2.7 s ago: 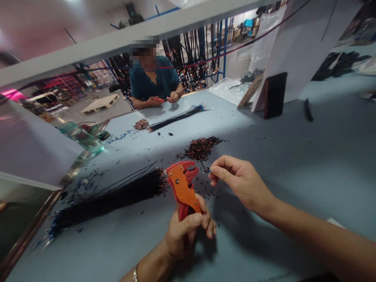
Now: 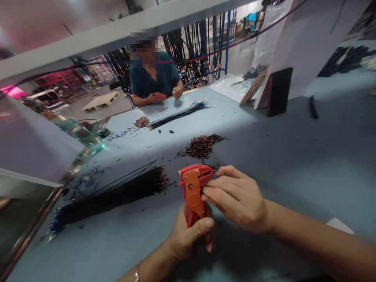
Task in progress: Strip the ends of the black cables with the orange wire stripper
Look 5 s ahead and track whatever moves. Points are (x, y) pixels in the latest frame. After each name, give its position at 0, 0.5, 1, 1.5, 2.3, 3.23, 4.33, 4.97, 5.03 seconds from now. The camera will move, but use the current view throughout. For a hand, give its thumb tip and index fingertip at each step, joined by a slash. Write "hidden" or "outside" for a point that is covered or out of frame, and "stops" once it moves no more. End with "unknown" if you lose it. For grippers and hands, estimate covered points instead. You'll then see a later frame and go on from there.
orange and red wire stripper: (194, 194) (195, 194) (187, 189) (181, 186) (183, 188) (178, 192) (157, 181) stops
short blue-tipped wire: hidden hidden (204, 188) (204, 179) hidden hidden hidden hidden hidden
left hand: (212, 219)/(207, 230) (210, 218)/(206, 228) (206, 216)/(206, 212) (196, 205)/(201, 192) (185, 185)/(197, 191) (180, 194)/(189, 196) (164, 186)/(172, 180) stops
right hand: (212, 194)/(205, 199) (207, 193)/(208, 198) (209, 185)/(210, 194) (205, 175)/(206, 182) (153, 219)/(160, 224) (156, 188)/(157, 182) (210, 206)/(210, 205) (226, 214)/(225, 217) (226, 210)/(222, 212)

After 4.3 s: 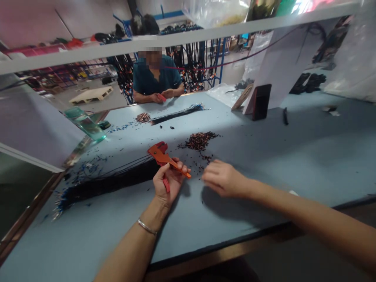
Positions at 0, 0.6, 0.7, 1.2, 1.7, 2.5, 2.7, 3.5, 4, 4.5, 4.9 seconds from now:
orange and red wire stripper: (165, 160) (166, 159) (165, 159) (166, 159) (167, 160) (181, 171) (188, 183) (175, 165) (167, 154) (179, 175) (174, 165)
thin black cable: hidden hidden hidden hidden hidden hidden hidden hidden (107, 168) (119, 166) (182, 134)
left hand: (171, 164)/(177, 160) (170, 163)/(178, 160) (171, 163)/(178, 160) (171, 164)/(178, 161) (171, 164)/(179, 162) (184, 174)/(191, 175) (185, 177)/(192, 178) unknown
right hand: (205, 181)/(205, 182) (217, 189)/(216, 192) (217, 187)/(214, 189) (205, 179)/(199, 183) (203, 175)/(198, 177) (171, 157)/(170, 160) (152, 164)/(153, 168) (128, 176)/(126, 170) (124, 161)/(125, 161) (142, 155)/(139, 156) (195, 144)/(198, 149)

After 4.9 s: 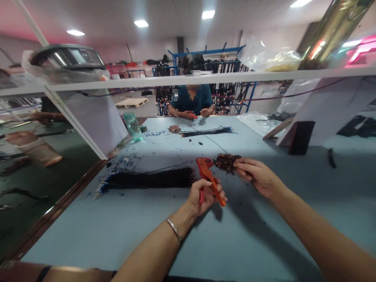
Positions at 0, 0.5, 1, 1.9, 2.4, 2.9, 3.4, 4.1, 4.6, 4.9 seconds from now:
orange and red wire stripper: (208, 176) (212, 173) (214, 175) (223, 180) (223, 180) (223, 178) (223, 179) (224, 182) stops
thin black cable: (222, 149) (276, 159) (280, 161) (272, 167) (291, 168) (315, 220) (310, 235) (298, 235) (294, 235) (294, 235)
left hand: (212, 184)/(219, 182) (215, 185)/(223, 182) (218, 189)/(226, 186) (228, 203)/(235, 195) (230, 204)/(236, 196) (230, 204)/(235, 194) (231, 206)/(236, 198) (236, 207)/(235, 209) (237, 206)/(234, 211) (237, 204)/(229, 210)
right hand: (235, 162)/(235, 167) (267, 167)/(264, 167) (265, 167)/(264, 165) (259, 171)/(256, 170) (266, 167)/(263, 168) (257, 187)/(253, 180) (254, 194)/(248, 186) (254, 198)/(246, 190) stops

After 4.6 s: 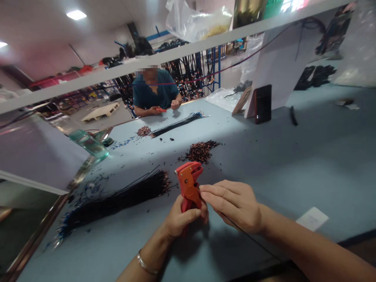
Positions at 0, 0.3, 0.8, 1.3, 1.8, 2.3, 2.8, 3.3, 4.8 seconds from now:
orange and red wire stripper: (189, 186) (189, 186) (188, 184) (187, 183) (192, 187) (195, 190) (196, 191) (193, 189) (181, 184)
thin black cable: (253, 237) (253, 238) (255, 239) (276, 184) (269, 162) (243, 158) (247, 157) (248, 160) (250, 169)
left hand: (203, 212)/(204, 215) (203, 208)/(200, 215) (201, 203)/(201, 202) (199, 207)/(205, 193) (200, 218)/(211, 197) (203, 224)/(214, 201) (203, 225)/(214, 203) (201, 223)/(212, 200) (190, 208)/(202, 188)
right hand: (213, 204)/(202, 199) (213, 204)/(202, 199) (212, 200)/(201, 196) (219, 170)/(212, 168) (217, 164)/(217, 166) (213, 172)/(213, 170) (214, 170)/(216, 169) (216, 167)/(218, 167) (210, 181)/(207, 185)

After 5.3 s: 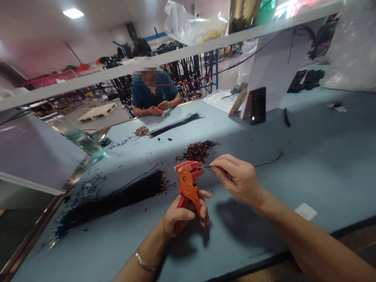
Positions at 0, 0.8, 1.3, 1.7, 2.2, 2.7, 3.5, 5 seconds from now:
orange and red wire stripper: (189, 186) (191, 189) (190, 190) (190, 191) (190, 191) (191, 192) (193, 192) (189, 185)
thin black cable: (257, 165) (257, 166) (256, 167) (256, 167) (254, 167) (254, 167) (253, 167) (244, 174)
left hand: (194, 218)/(208, 196) (195, 223)/(210, 202) (194, 224)/(209, 208) (195, 226)/(210, 209) (195, 226)/(210, 210) (201, 220)/(207, 215) (205, 219)/(203, 221) (200, 213)/(205, 199)
right hand: (216, 167)/(209, 169) (214, 172)/(210, 177) (215, 173)/(209, 177) (214, 173)/(209, 178) (214, 174)/(210, 179) (215, 174)/(210, 179) (217, 175)/(211, 179) (209, 182)/(204, 187)

